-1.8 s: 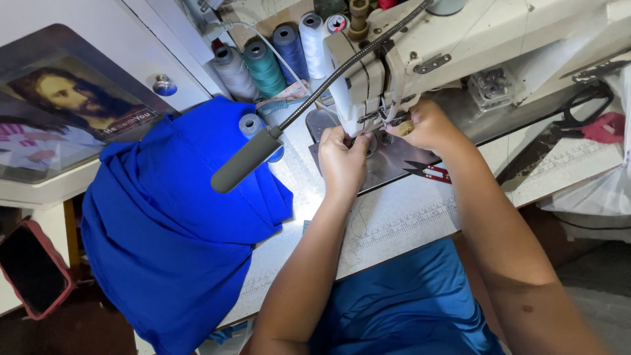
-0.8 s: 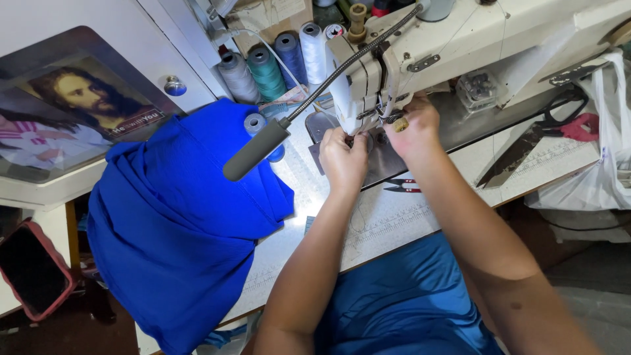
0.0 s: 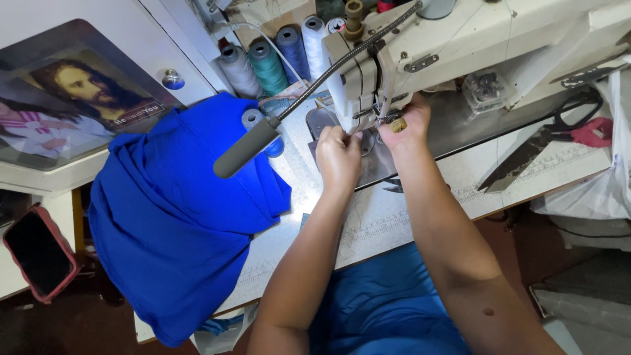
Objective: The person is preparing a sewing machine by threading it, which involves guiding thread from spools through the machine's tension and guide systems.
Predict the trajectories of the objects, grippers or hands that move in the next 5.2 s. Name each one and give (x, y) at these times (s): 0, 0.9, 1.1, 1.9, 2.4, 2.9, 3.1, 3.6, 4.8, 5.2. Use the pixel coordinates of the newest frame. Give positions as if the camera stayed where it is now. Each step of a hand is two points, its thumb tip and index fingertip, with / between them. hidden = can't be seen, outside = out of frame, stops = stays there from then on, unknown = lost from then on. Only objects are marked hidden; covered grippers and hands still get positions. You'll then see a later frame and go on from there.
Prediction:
small green and white needle packet: (306, 219) (306, 219) (306, 219) (308, 219) (314, 180) (310, 184) (308, 176) (308, 175) (311, 169) (313, 171)
left hand: (358, 135)/(350, 141) (359, 137)/(352, 141) (361, 139)/(354, 142) (295, 186)/(290, 190) (294, 197)/(289, 203) (292, 189)/(292, 176) (291, 175)/(296, 167) (286, 171)/(293, 176) (297, 174)/(302, 168) (303, 178)/(308, 168)
right hand: (404, 80)/(405, 89) (400, 98)/(396, 91) (388, 109)/(393, 103) (312, 232)/(314, 211) (313, 187)/(312, 174) (310, 187)/(304, 175) (312, 169)/(302, 167) (318, 167)/(309, 173) (301, 155)/(294, 150) (306, 155)/(300, 156)

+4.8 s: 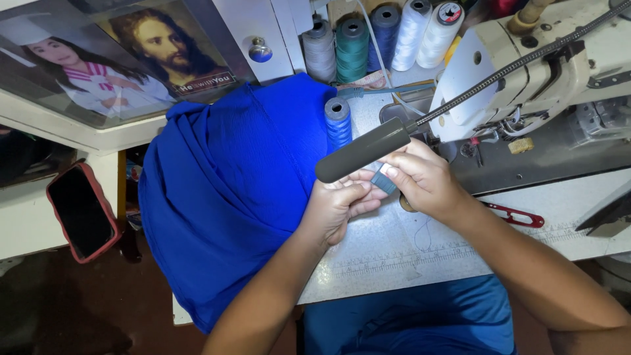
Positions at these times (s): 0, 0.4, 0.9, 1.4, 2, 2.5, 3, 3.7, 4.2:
small green and white needle packet: (385, 178) (385, 180) (384, 179) (383, 180) (382, 176) (375, 172) (365, 175) stops
left hand: (370, 182)/(374, 176) (376, 188)/(382, 177) (375, 184)/(378, 180) (373, 178)/(376, 183) (369, 181)/(376, 175) (373, 182)/(372, 163) (365, 175)/(366, 165) (359, 181)/(361, 167) (359, 180)/(360, 166)
right hand: (386, 165)/(377, 157) (387, 164)/(380, 163) (386, 169)/(376, 164) (386, 172)/(371, 169) (390, 171)/(373, 161) (385, 176)/(371, 160) (369, 187)/(364, 165) (373, 176)/(365, 167) (374, 174)/(367, 172)

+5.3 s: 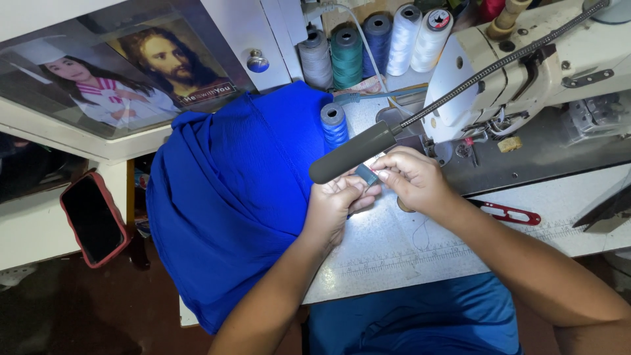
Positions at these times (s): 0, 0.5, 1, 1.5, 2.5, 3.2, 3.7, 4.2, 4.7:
small green and white needle packet: (369, 173) (379, 162) (382, 165) (382, 167) (377, 169) (370, 173) (374, 175) (374, 189) (377, 184)
thin sewing machine needle: hidden (371, 179) (366, 180) (365, 181) hidden hidden (362, 205) stops
left hand: (362, 184)/(363, 169) (366, 190)/(360, 170) (363, 187)/(364, 180) (364, 187)/(366, 185) (368, 181)/(369, 184) (359, 168)/(356, 172) (341, 168)/(346, 173) (369, 186)/(378, 180) (364, 187)/(369, 183)
right hand: (382, 167)/(374, 164) (390, 161)/(386, 154) (395, 165)/(390, 156) (396, 167)/(389, 159) (390, 167)/(385, 160) (384, 172)/(378, 165) (391, 171)/(383, 167) (389, 175)/(380, 174) (379, 184)/(373, 174)

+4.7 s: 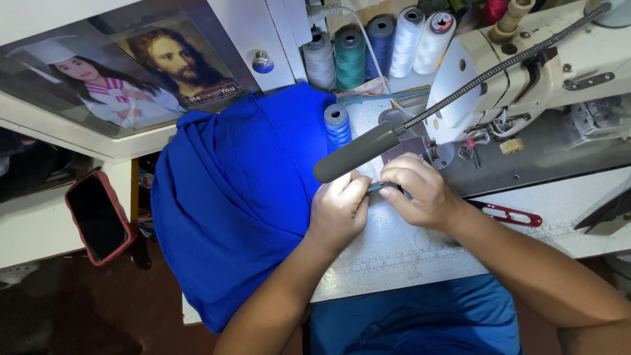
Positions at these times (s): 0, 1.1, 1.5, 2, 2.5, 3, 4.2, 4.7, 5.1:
small green and white needle packet: (378, 186) (359, 173) (356, 169) (363, 170) (353, 171) (352, 174) (350, 171) (352, 164) (353, 160)
left hand: (365, 189)/(370, 185) (348, 171)/(337, 150) (346, 172)/(329, 150) (363, 177)/(351, 168) (352, 170)/(339, 160) (352, 170)/(336, 160) (354, 170)/(338, 162) (352, 169)/(342, 158) (352, 168)/(341, 156)
right hand: (380, 186)/(374, 176) (368, 199)/(369, 203) (370, 186)/(368, 182) (378, 166)/(379, 161) (381, 162)/(378, 153) (382, 175)/(362, 171) (356, 266)/(362, 221) (368, 300)/(364, 267) (372, 301)/(367, 289)

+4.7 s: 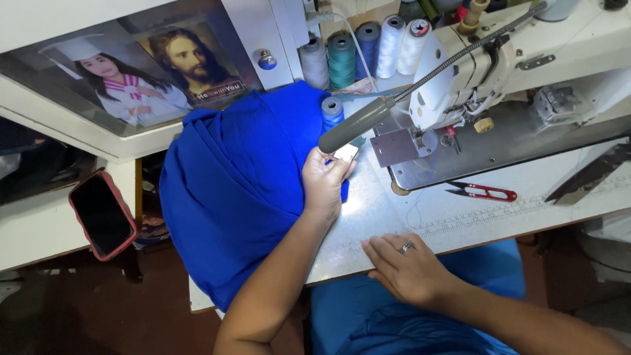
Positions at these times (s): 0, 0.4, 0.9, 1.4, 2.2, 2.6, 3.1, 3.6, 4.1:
small green and white needle packet: (349, 150) (349, 147) (352, 149) (356, 156) (355, 153) (360, 155) (454, 167) (553, 188) outside
left hand: (349, 155)/(339, 145) (348, 155)/(338, 145) (357, 154)/(343, 144) (357, 162)/(342, 143) (356, 157)/(343, 142) (363, 160)/(352, 146) (369, 171)/(372, 166) (369, 178)/(366, 165) (349, 175)/(344, 170)
right hand: (368, 274)/(363, 244) (372, 272)/(367, 261) (405, 174)/(392, 169) (403, 136)/(383, 142) (383, 133)/(378, 135) (372, 149)/(372, 149) (466, 161)/(466, 156) (573, 185)/(574, 187) outside

